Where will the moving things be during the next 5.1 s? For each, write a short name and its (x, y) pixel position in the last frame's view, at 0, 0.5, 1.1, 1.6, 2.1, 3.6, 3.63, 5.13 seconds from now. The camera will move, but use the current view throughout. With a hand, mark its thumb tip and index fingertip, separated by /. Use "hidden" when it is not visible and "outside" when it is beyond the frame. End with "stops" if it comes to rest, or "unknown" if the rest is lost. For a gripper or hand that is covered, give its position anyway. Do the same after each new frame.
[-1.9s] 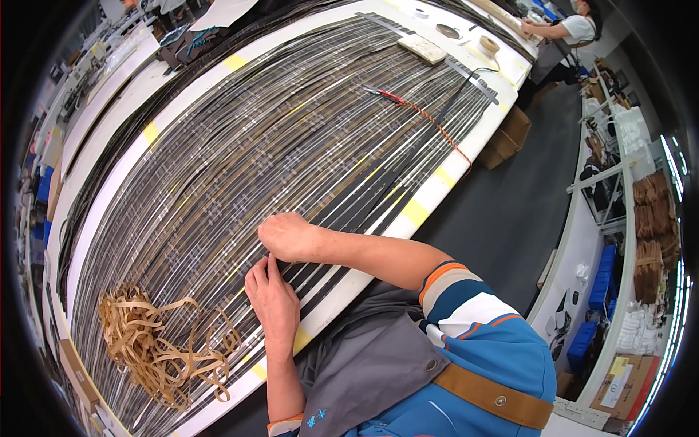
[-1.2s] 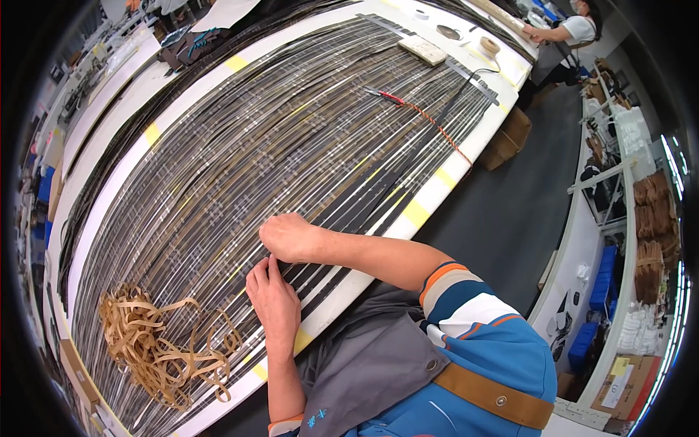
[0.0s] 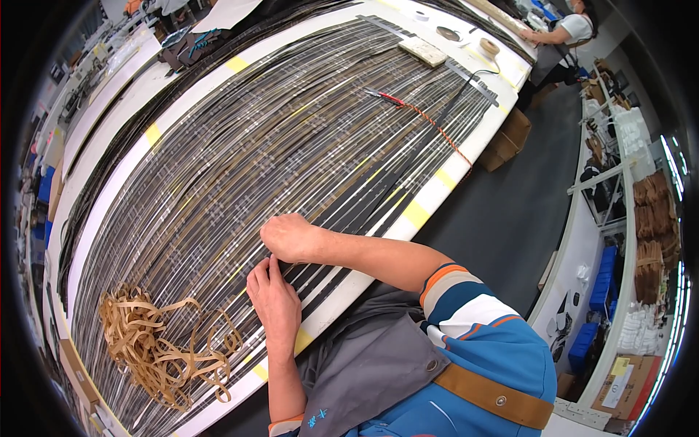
long black strip: (395, 177) (395, 178) (396, 178) (397, 177) (354, 206) (304, 229) (306, 232) (302, 242)
tan backing paper strip: hidden hidden hidden hidden (311, 256) (285, 244) (284, 244) (315, 279)
right hand: (276, 251)/(278, 241) (276, 249)/(278, 243) (278, 251)/(279, 241) (276, 247)/(278, 241) (284, 249)/(292, 239) (303, 221)/(298, 216) (304, 216)/(299, 211) (328, 272)/(326, 271)

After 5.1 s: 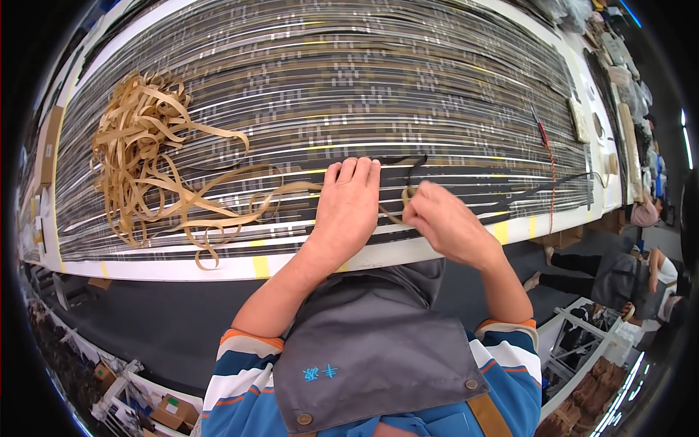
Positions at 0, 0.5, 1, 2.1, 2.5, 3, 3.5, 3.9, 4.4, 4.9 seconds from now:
long black strip: (412, 175) (405, 220) (405, 218) (433, 163) (434, 164) (432, 163) (433, 160) (466, 165) stops
tan backing paper strip: (393, 216) (409, 289) (484, 213) stops
left hand: (360, 195)/(375, 162) (353, 195)/(374, 162) (355, 193)/(374, 162) (363, 197)/(374, 164) (362, 197)/(374, 162) (357, 197)/(376, 164) (416, 189)/(430, 163) (412, 193)/(424, 161) unknown
right hand: (413, 221)/(413, 218) (440, 304)/(440, 302) (438, 218)/(444, 215) (438, 162)/(447, 164) (437, 164)/(446, 166) (437, 163)/(452, 165) (430, 159)/(451, 155) (470, 169)/(484, 172) stops

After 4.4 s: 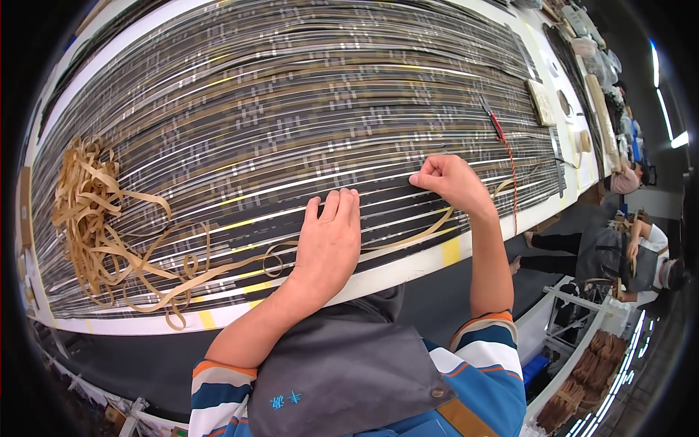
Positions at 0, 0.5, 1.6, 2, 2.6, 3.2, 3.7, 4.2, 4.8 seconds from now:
long black strip: (406, 181) (404, 182) (396, 175) (403, 171) (405, 169) (406, 166) (406, 179) (416, 180) (423, 216)
tan backing paper strip: (426, 232) (426, 232) (426, 232) (426, 232) (426, 232) (426, 232) (426, 232) (415, 234) (429, 308)
right hand: (410, 179)/(428, 186) (409, 180)/(426, 188) (393, 171)/(412, 164) (395, 169)/(415, 160) (394, 169)/(416, 158) (397, 162)/(416, 158) (395, 175)/(416, 167) (415, 210)/(432, 211) (449, 294)/(452, 297)

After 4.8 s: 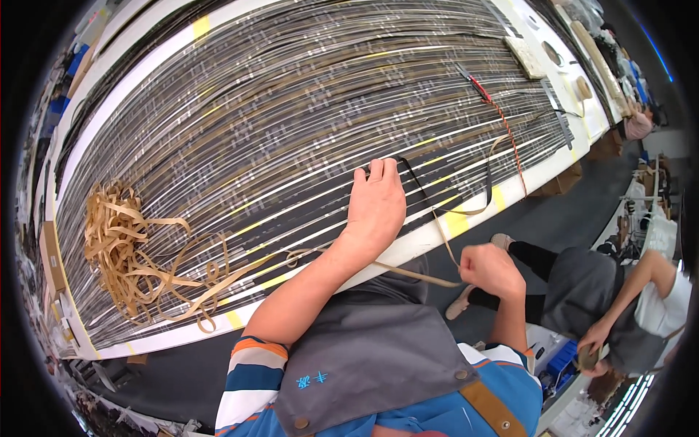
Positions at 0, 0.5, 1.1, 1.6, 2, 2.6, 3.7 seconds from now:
red-handled snips with cord: (478, 86) (478, 86) (478, 86) (478, 86) (478, 86) (478, 86) (465, 81)
long black strip: (423, 192) (422, 175) (438, 154) (439, 147) (438, 146) (437, 146) (462, 142)
tan backing paper strip: (446, 283) (448, 224) stops
left hand: (386, 194)/(386, 174) (389, 197)/(390, 165) (387, 197)/(389, 164) (386, 196)/(389, 164) (387, 196)/(388, 165) (387, 196)/(388, 164) (415, 167)/(433, 146)
right hand: (466, 267)/(470, 269) (429, 188)/(441, 184) (451, 156)/(454, 153) (446, 143)/(452, 144) (445, 144)/(449, 144) (444, 144)/(449, 144) (460, 78)/(466, 77)

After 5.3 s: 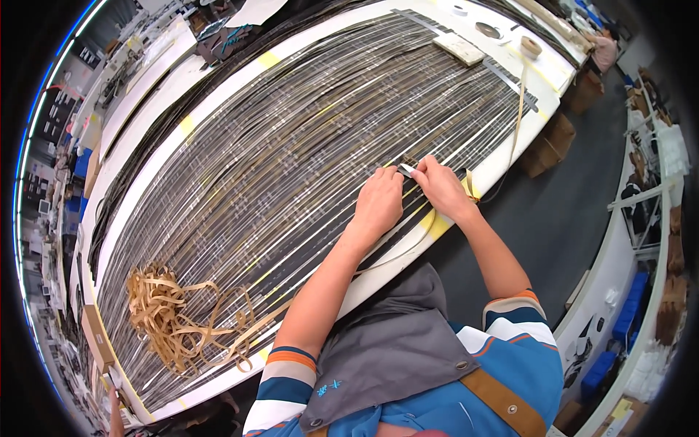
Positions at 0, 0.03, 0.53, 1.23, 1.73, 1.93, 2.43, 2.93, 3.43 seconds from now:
red-handled snips with cord: (416, 174) (416, 174) (414, 173) (415, 168) (428, 161) (448, 151) (408, 80) (389, 111) (389, 111)
long black strip: (406, 177) (405, 177) (444, 156) (445, 156) (427, 193) (432, 167) (429, 169) (357, 186) (325, 209)
tan backing paper strip: (421, 238) (421, 238) (421, 238) (421, 238) (422, 228) (422, 228) (381, 278) (266, 257) (169, 337)
left hand: (393, 189)/(395, 188) (393, 190)/(395, 189) (394, 190)/(395, 190) (393, 190)/(396, 188) (410, 161)/(403, 158) (414, 164)/(410, 164) (373, 194)/(373, 195) (287, 228)/(292, 214) (111, 343)/(110, 339)
right hand: (411, 175)/(424, 172) (410, 175)/(423, 172) (409, 176)/(423, 172) (407, 171)/(419, 170) (431, 159)/(426, 162) (446, 147)/(443, 146) (394, 84)/(402, 74) (386, 173)/(393, 173) (331, 206)/(336, 204)

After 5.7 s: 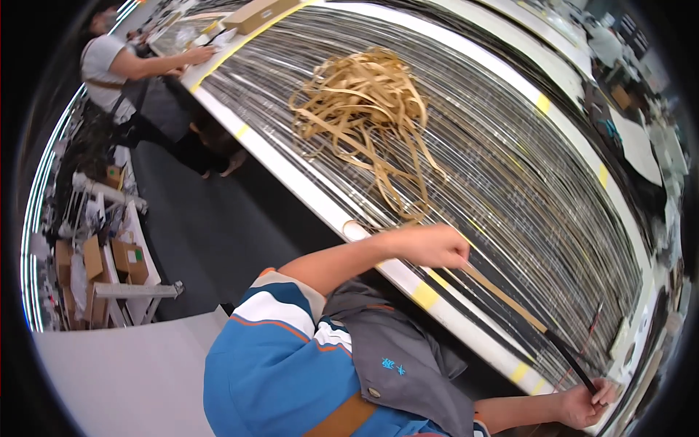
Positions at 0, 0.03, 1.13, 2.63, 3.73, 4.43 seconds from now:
long black strip: (570, 358) (568, 362) (531, 352) (496, 288) (469, 233) (501, 257)
tan backing paper strip: (502, 295) (500, 292) (469, 306) (456, 285) stops
left hand: (464, 264)/(457, 264) (459, 259)/(452, 259) (474, 312)/(468, 305) (435, 232)/(456, 220) (430, 235)/(462, 224) (431, 236)/(461, 222)
right hand: (603, 410)/(601, 402) (601, 423)/(598, 417) (482, 314)/(481, 307) (475, 231)/(476, 240) (474, 232)/(476, 241) (506, 262)/(508, 268)

